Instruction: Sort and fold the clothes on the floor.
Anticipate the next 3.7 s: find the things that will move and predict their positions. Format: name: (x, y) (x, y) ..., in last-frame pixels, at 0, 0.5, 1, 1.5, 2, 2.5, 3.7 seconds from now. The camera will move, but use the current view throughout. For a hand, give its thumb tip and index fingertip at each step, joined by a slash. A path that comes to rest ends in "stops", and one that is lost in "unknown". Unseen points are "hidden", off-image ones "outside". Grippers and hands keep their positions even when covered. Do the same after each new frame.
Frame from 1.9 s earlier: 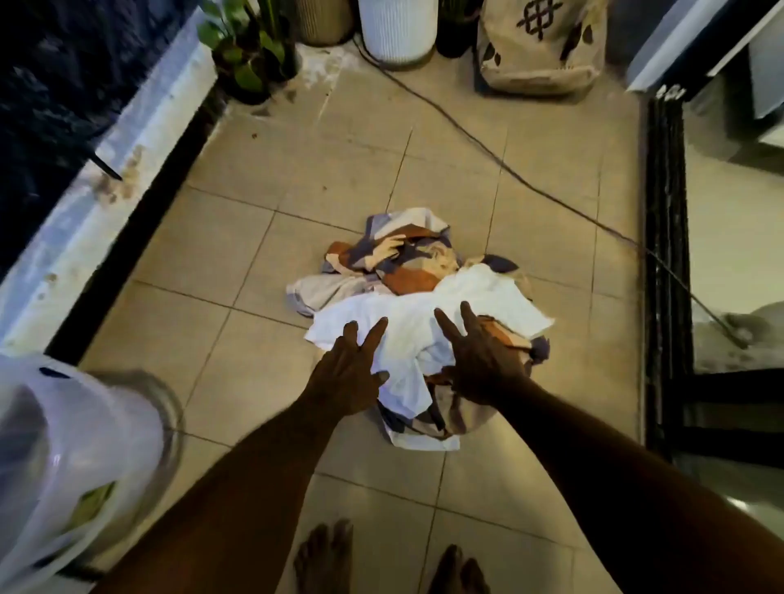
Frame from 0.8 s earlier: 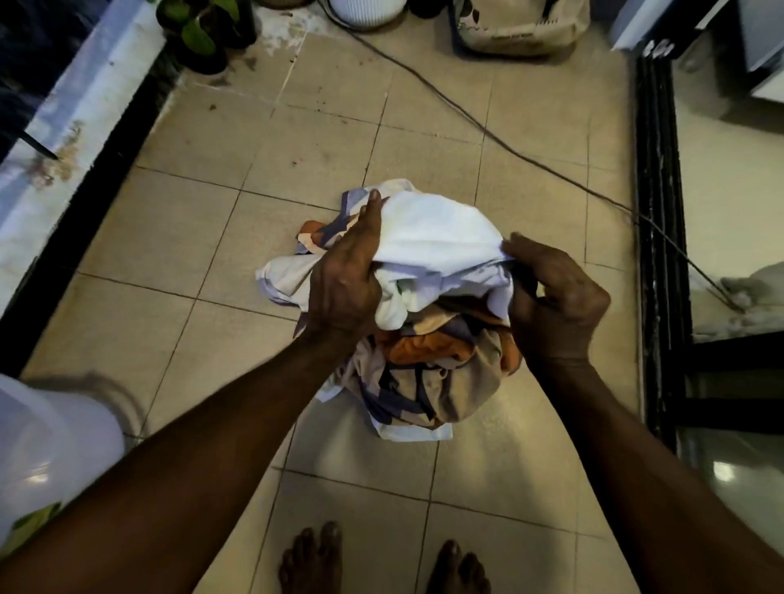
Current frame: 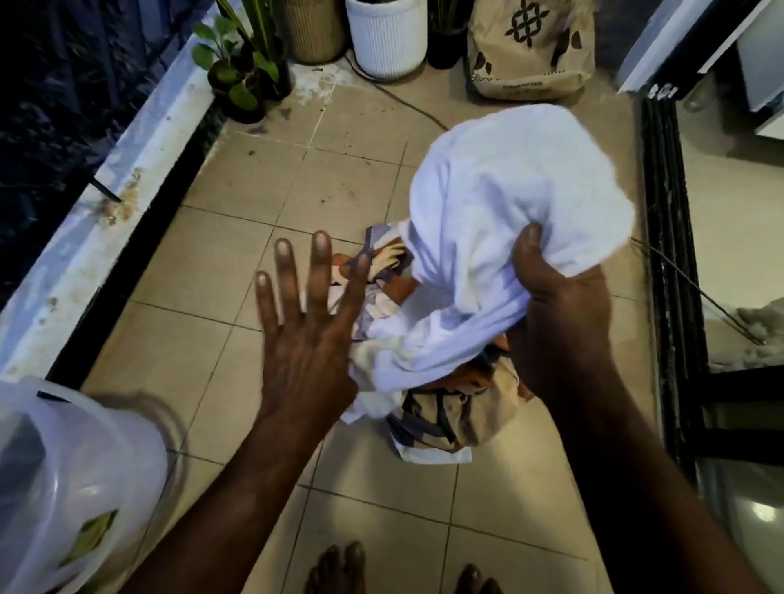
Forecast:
white garment: (496, 233) (515, 201) (500, 303) (475, 284) (594, 373) (625, 411) (625, 411)
orange, navy and beige patterned sheet: (447, 402) (447, 402) (447, 402) (447, 402) (447, 402) (447, 402) (500, 280)
left hand: (352, 350)/(353, 255) (408, 299)/(379, 271) (427, 303)/(445, 284) (418, 276)/(483, 280) (482, 361)/(480, 349) (419, 380)/(412, 336) (474, 224)/(475, 192)
right hand: (520, 229)/(511, 224) (541, 184)/(520, 162) (572, 279)/(591, 249) (457, 394)/(454, 318) (689, 413)/(681, 356) (503, 404)/(540, 332) (516, 318)/(604, 276)

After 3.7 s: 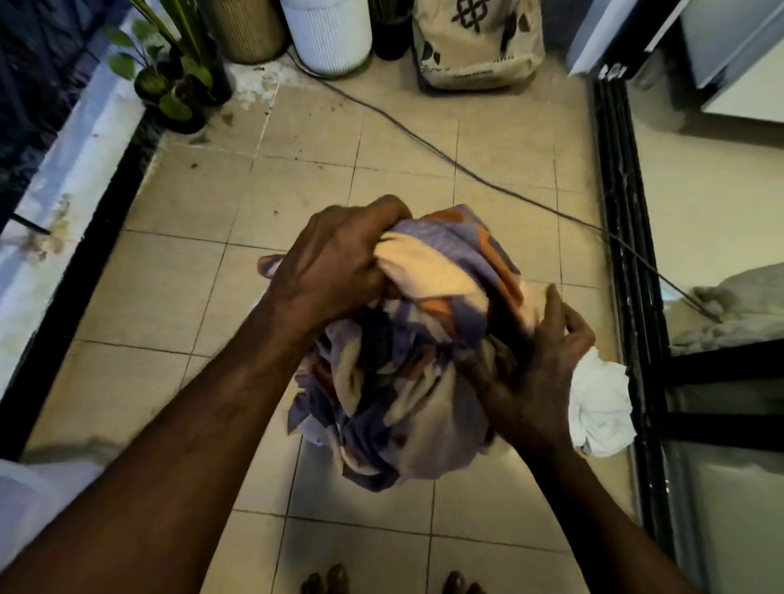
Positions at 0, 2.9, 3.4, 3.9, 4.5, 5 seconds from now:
orange, navy and beige patterned sheet: (410, 349) hidden hidden (142, 344) stops

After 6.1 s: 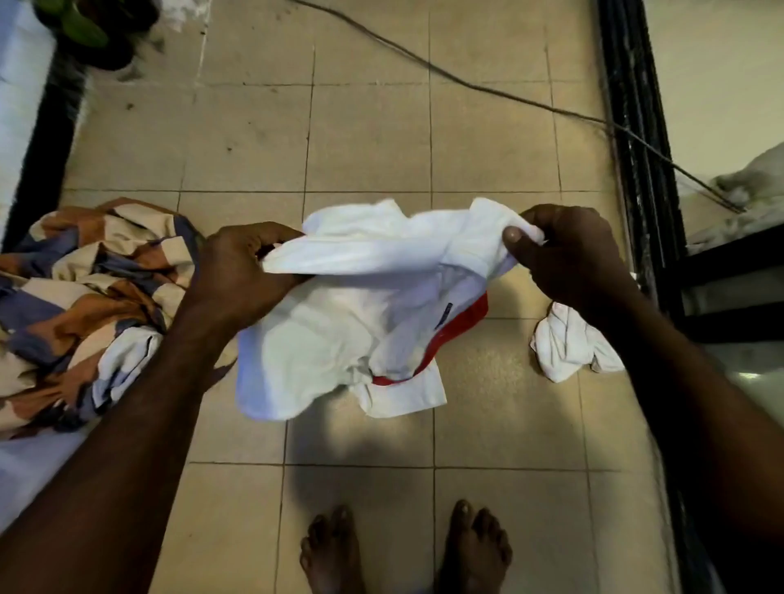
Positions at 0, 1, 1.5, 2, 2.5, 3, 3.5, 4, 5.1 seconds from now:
white shirt: (374, 294) (668, 270) (607, 327) (552, 338) stops
red shirt: (456, 328) (456, 328) (456, 328) (456, 328) (321, 305) (130, 183) (265, 261) (218, 325) (25, 336)
left hand: (315, 267)/(307, 249) (404, 313)/(420, 302) (379, 361)/(373, 348) (373, 366)/(369, 345) (349, 368)/(322, 335) (332, 338)/(321, 315) (153, 187)/(232, 181) (53, 301)/(124, 279) (102, 385)/(70, 386)
right hand: (515, 226)/(520, 236) (749, 228)/(663, 215) (652, 338)/(652, 346) (385, 368)/(388, 353) (367, 327)/(373, 330) (317, 71)/(290, 63) (435, 294)/(477, 186) (267, 207)/(211, 232) (299, 370)/(313, 352)

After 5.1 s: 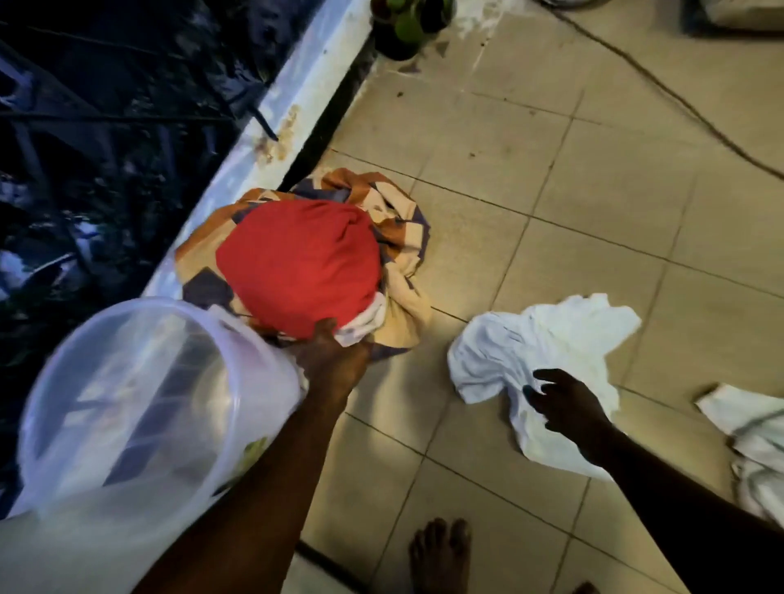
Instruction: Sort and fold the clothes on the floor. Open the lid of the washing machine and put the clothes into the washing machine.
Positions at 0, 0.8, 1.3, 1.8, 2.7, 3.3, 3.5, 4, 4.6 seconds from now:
white garment: (545, 361) (558, 364) (651, 390) (659, 454) outside outside stops
left hand: (373, 336)/(340, 324) (494, 397)/(497, 394) (669, 401)/(666, 364) (619, 382)/(630, 369) outside outside outside unknown
right hand: (523, 393)/(532, 380) (506, 400)/(516, 383) (669, 399)/(678, 401) outside/(773, 427) outside outside outside unknown

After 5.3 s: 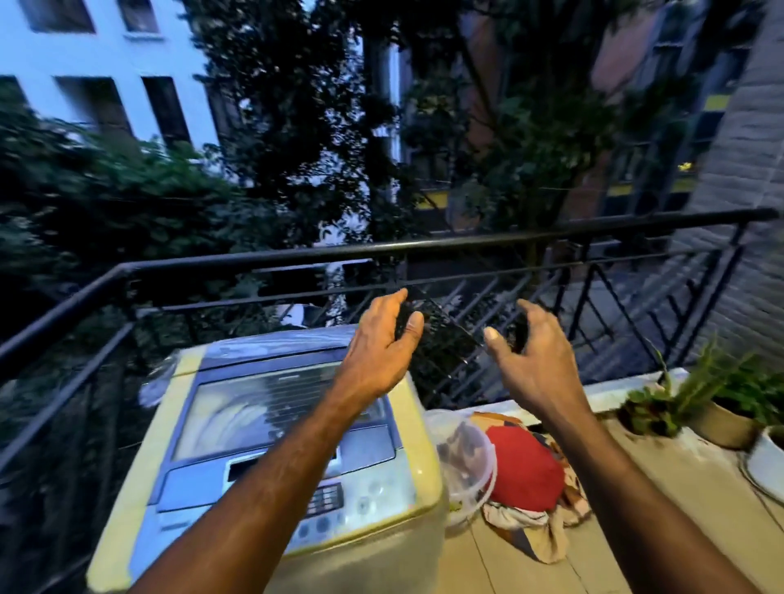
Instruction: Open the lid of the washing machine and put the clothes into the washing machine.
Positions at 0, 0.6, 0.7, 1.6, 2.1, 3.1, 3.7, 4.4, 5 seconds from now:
left hand: (411, 312)/(397, 286) (246, 333)/(237, 297) (238, 338)/(228, 302) (252, 336)/(230, 297) (255, 344)/(235, 305) (256, 360)/(238, 321) (267, 422)/(259, 388) (272, 482)/(269, 453) (275, 487)/(277, 468)
right hand: (481, 328)/(515, 300) (290, 330)/(319, 283) (278, 338)/(304, 287) (274, 342)/(294, 288) (276, 353)/(294, 297) (275, 370)/(292, 315) (288, 445)/(296, 386) (285, 506)/(288, 454) (284, 492)/(294, 454)

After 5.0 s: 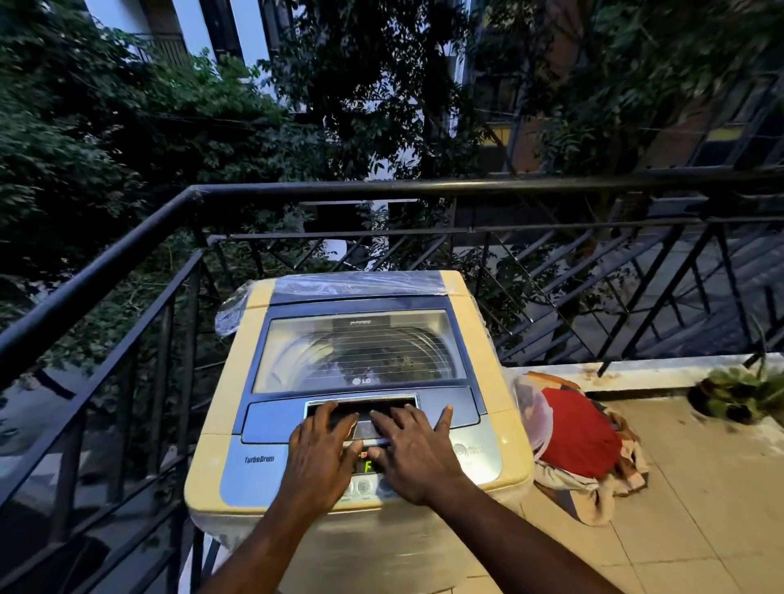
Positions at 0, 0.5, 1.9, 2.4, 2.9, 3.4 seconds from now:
washing machine lid: (359, 360) (362, 338) (340, 209) (338, 256) stops
left hand: (360, 439)/(357, 417) (367, 415)/(349, 391) (340, 195)/(321, 163) (403, 208)/(393, 172) (584, 301)/(582, 265) (636, 361)/(621, 334)
right hand: (368, 445)/(375, 406) (393, 422)/(369, 370) (374, 221)/(381, 159) (429, 245)/(440, 180) (609, 320)/(635, 265) (670, 382)/(693, 340)

